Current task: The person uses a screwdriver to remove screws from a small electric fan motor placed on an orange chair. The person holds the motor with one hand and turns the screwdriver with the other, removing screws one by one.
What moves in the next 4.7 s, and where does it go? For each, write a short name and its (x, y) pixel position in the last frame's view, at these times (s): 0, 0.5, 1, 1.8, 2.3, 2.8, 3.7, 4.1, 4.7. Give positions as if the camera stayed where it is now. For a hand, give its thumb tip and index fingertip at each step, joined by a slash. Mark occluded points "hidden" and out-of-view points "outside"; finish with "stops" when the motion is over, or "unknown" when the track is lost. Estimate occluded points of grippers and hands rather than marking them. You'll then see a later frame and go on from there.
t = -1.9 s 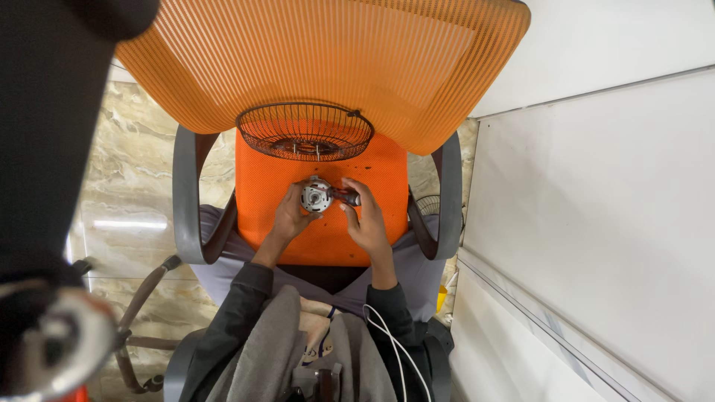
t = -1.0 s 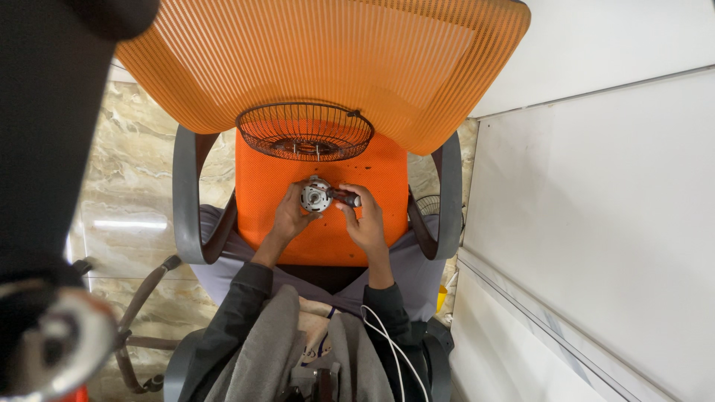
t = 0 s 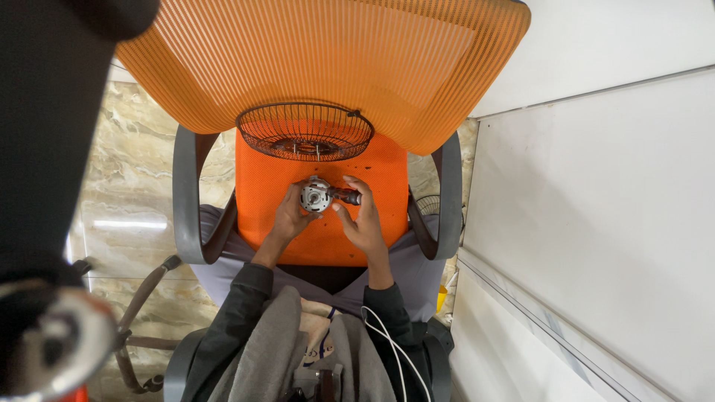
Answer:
screwdriver with dark red handle: (343, 194) (345, 194) (348, 194) (362, 193) (358, 197) (368, 200) (348, 192) (351, 186) (338, 182)
left hand: (321, 217)/(309, 182) (321, 217)/(309, 182) (321, 217)/(309, 183) (309, 211)/(312, 182) (311, 190)/(314, 178) (307, 185)/(310, 185) (326, 213)/(314, 177) stops
right hand: (335, 205)/(350, 185) (341, 203)/(354, 181) (337, 197)/(358, 183) (366, 199)/(381, 185) (361, 203)/(375, 190) (374, 206)/(388, 195) (344, 203)/(360, 179) (345, 184)/(365, 177) (333, 190)/(344, 166)

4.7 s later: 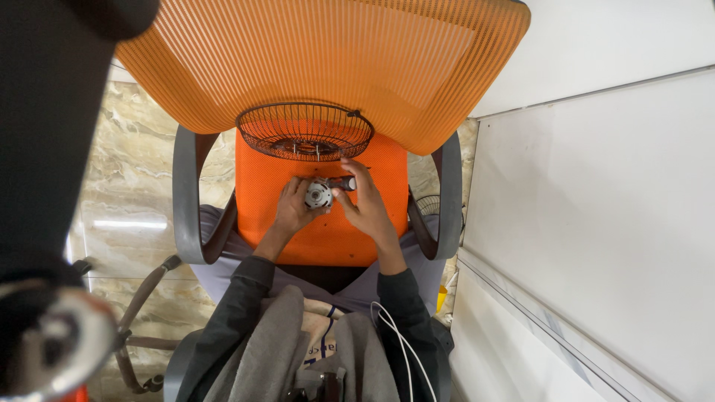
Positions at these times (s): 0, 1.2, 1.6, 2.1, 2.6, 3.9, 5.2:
screwdriver with dark red handle: (340, 183) (344, 180) (338, 184) (338, 187) (344, 188) (344, 197) (345, 198)
right hand: (334, 191)/(346, 167) (338, 186)/(362, 162) (340, 192)/(348, 168) (336, 194)/(347, 167) (343, 194)/(352, 169) (342, 205)/(355, 180) (338, 201)/(356, 186)

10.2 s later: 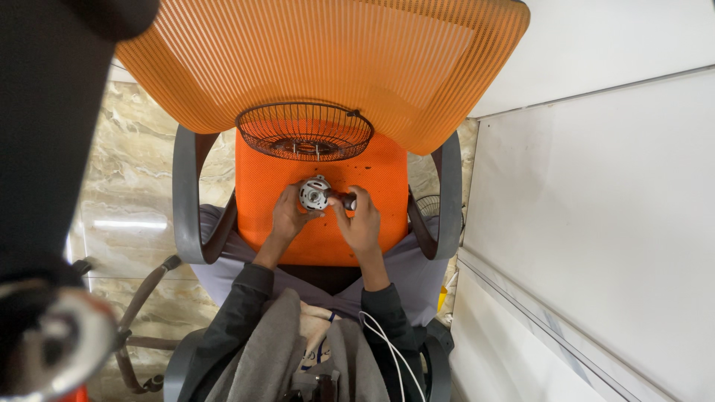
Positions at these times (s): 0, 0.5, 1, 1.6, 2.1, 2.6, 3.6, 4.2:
right hand: (331, 200)/(350, 187) (333, 204)/(348, 187) (341, 205)/(356, 190) (348, 207)/(363, 195) (342, 207)/(362, 181) (335, 198)/(354, 183) (338, 195)/(355, 180) (338, 198)/(358, 186)

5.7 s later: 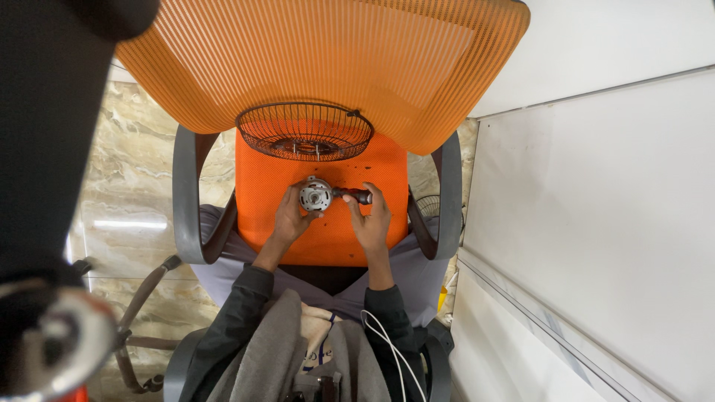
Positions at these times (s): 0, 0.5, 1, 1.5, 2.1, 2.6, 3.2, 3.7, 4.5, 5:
right hand: (345, 197)/(365, 182) (345, 196)/(364, 182) (342, 200)/(360, 184) (343, 200)/(362, 182) (344, 197)/(362, 177) (341, 201)/(351, 175) (337, 201)/(347, 178) (344, 197)/(356, 177) (336, 198)/(350, 179) (337, 202)/(357, 181)

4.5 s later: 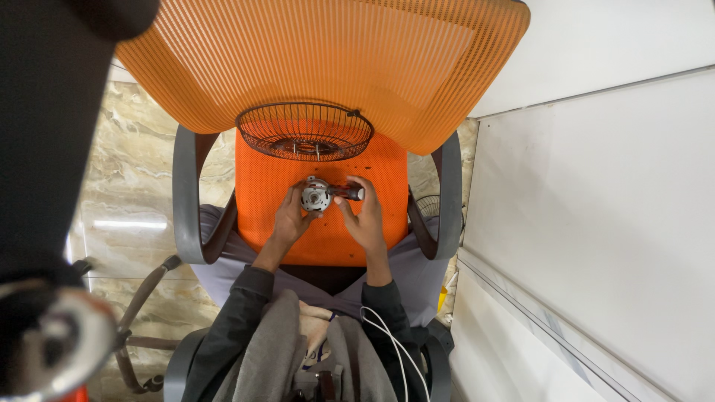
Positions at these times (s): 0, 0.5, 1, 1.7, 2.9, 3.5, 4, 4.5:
screwdriver with dark red handle: (344, 191) (345, 194) (341, 199) (353, 201) (355, 209) (343, 200) stops
left hand: (323, 215)/(305, 183) (323, 215)/(306, 182) (324, 215)/(307, 182) (320, 212)/(306, 179) (297, 189)/(289, 201) (311, 203)/(304, 180) stops
right hand: (336, 198)/(350, 179) (337, 202)/(357, 181) (336, 212)/(349, 184) (350, 208)/(366, 197) (355, 219)/(369, 207) (340, 204)/(358, 193) stops

